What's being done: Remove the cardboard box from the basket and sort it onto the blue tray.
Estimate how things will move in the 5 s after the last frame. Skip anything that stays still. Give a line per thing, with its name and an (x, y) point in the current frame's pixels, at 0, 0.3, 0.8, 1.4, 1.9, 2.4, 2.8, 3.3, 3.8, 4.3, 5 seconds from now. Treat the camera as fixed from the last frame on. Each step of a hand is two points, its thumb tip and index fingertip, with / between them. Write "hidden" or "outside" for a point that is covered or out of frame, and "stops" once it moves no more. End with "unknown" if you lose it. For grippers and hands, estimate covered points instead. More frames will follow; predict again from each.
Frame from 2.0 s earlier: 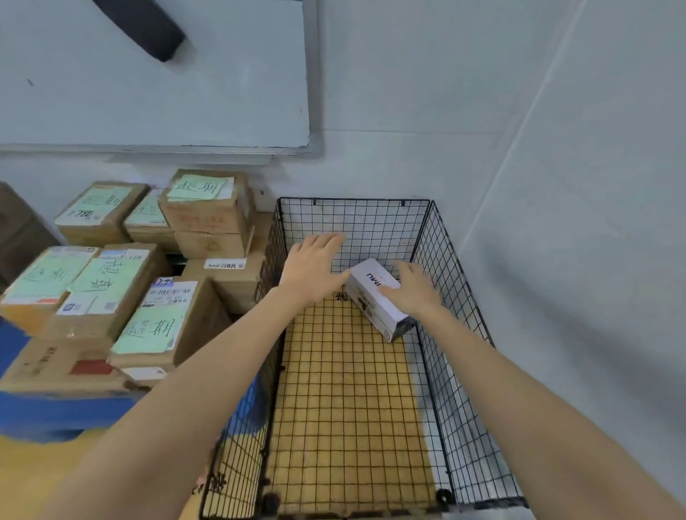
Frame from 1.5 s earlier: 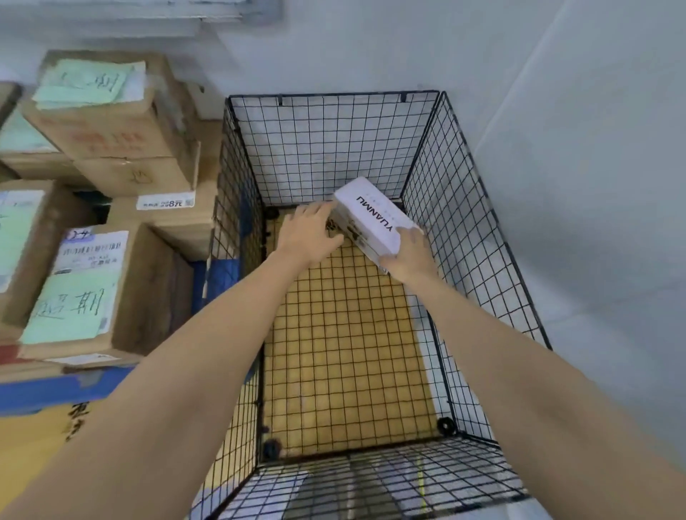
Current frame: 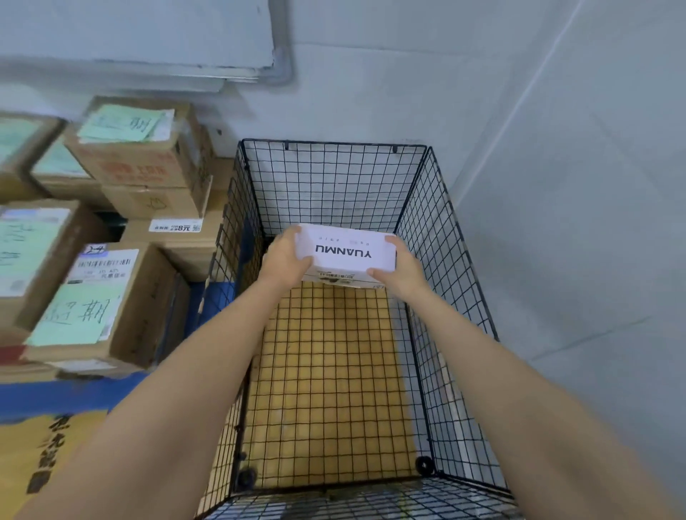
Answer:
white YUANMU cardboard box: (345, 254) (345, 180) (355, 20) outside outside outside outside outside outside outside outside
left hand: (310, 258)/(296, 227) (303, 189)/(279, 148) (295, 73)/(243, 5) (296, 20)/outside (297, 34)/outside (305, 92)/outside (336, 63)/outside (342, 23)/outside (329, 59)/outside (293, 18)/outside outside
right hand: (370, 272)/(386, 237) (380, 205)/(418, 152) (397, 73)/(451, 21) (425, 1)/outside outside outside outside outside (331, 14)/outside (340, 31)/outside (370, 20)/outside

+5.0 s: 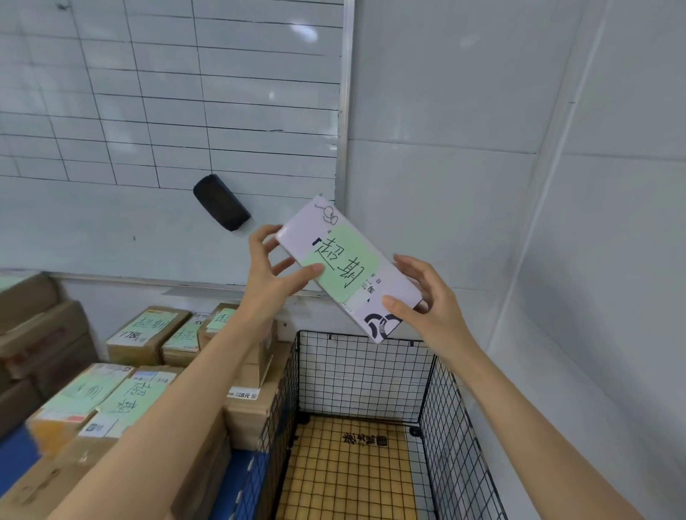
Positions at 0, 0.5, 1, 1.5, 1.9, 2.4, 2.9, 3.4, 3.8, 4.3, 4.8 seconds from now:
white YUANMU cardboard box: (348, 267) (275, 294) (111, 305) (27, 286) (69, 302) (87, 300) (128, 296) (144, 312) (143, 313) (142, 320) (142, 320)
left hand: (325, 267)/(286, 230) (223, 298)/(199, 288) (35, 325)/(10, 312) outside (23, 322)/outside (51, 326)/(26, 278) (91, 309)/(92, 270) (113, 308)/(117, 278) (112, 310)/(111, 280) (104, 316)/(117, 280) (75, 419)/(79, 367)
right hand: (382, 299)/(395, 258) (322, 303)/(335, 268) (177, 292)/(213, 256) (74, 293)/(103, 257) (109, 301)/(135, 268) (123, 298)/(148, 270) (180, 306)/(202, 283) (182, 316)/(207, 295) (187, 322)/(210, 298) (190, 332)/(211, 298) (183, 403)/(205, 352)

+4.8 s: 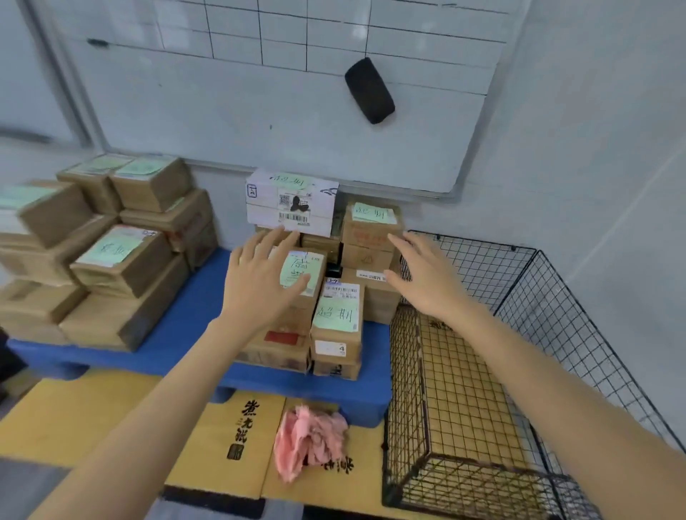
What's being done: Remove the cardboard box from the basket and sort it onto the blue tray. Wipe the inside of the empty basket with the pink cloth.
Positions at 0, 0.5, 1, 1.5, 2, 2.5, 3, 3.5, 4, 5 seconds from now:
pink cloth: (310, 440) (310, 440) (310, 440) (310, 440) (300, 437) (301, 442) (334, 369) (524, 439) (521, 443) (449, 443)
left hand: (305, 272)/(292, 234) (258, 330)/(250, 287) (262, 374)/(257, 328) (268, 398)/(265, 357) (244, 432)/(243, 393) (233, 449)/(232, 404) (279, 422)/(279, 373) (432, 483)/(430, 435) (439, 476)/(445, 453) (438, 463)/(443, 453)
right hand: (385, 267)/(392, 230) (328, 317)/(341, 274) (294, 381)/(304, 344) (297, 422)/(309, 388) (275, 451)/(294, 417) (282, 456)/(298, 441) (323, 409)/(338, 362) (522, 481)/(551, 443) (524, 481)/(541, 447) (443, 466)/(457, 441)

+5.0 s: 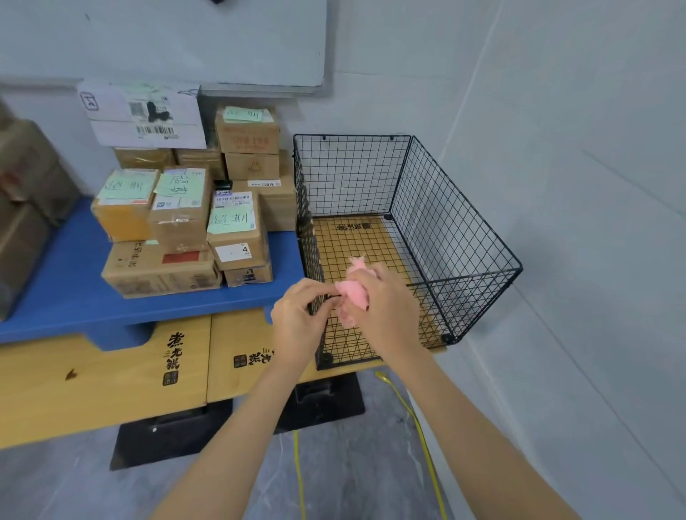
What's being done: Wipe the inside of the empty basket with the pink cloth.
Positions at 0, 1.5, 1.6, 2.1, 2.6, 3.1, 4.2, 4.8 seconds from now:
pink cloth: (352, 292) (424, 284) (483, 279) (465, 284) (489, 284) (505, 280) (532, 277) (453, 289)
left hand: (338, 299)/(340, 289) (336, 300)/(339, 290) (336, 300)/(339, 291) (331, 300)/(333, 290) (405, 286)/(400, 281) (403, 282)/(398, 280) (403, 285)/(398, 279) (400, 287)/(397, 277)
right hand: (342, 299)/(351, 280) (415, 286)/(412, 275) (473, 276)/(471, 270) (438, 287)/(440, 268) (444, 290)/(446, 267) (462, 279)/(468, 264) (499, 279)/(501, 262) (410, 295)/(412, 275)

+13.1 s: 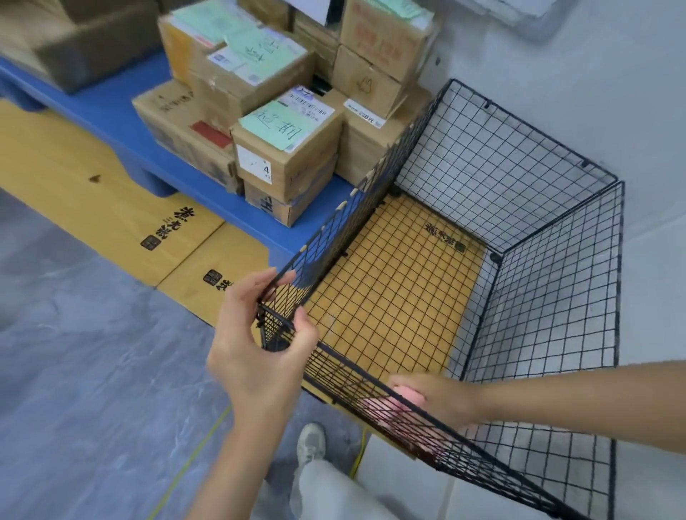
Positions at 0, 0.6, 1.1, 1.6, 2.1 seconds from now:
pink cloth: (399, 413) (287, 241) (283, 267) (294, 256) (328, 216)
left hand: (300, 309)/(279, 274) (305, 313)/(264, 283) (306, 312)/(272, 283) (306, 310)/(275, 290) (315, 244)/(311, 241)
right hand: (387, 415)/(385, 408) (287, 258)/(276, 219) (293, 263)/(276, 241) (300, 255)/(283, 235) (336, 211)/(325, 193)

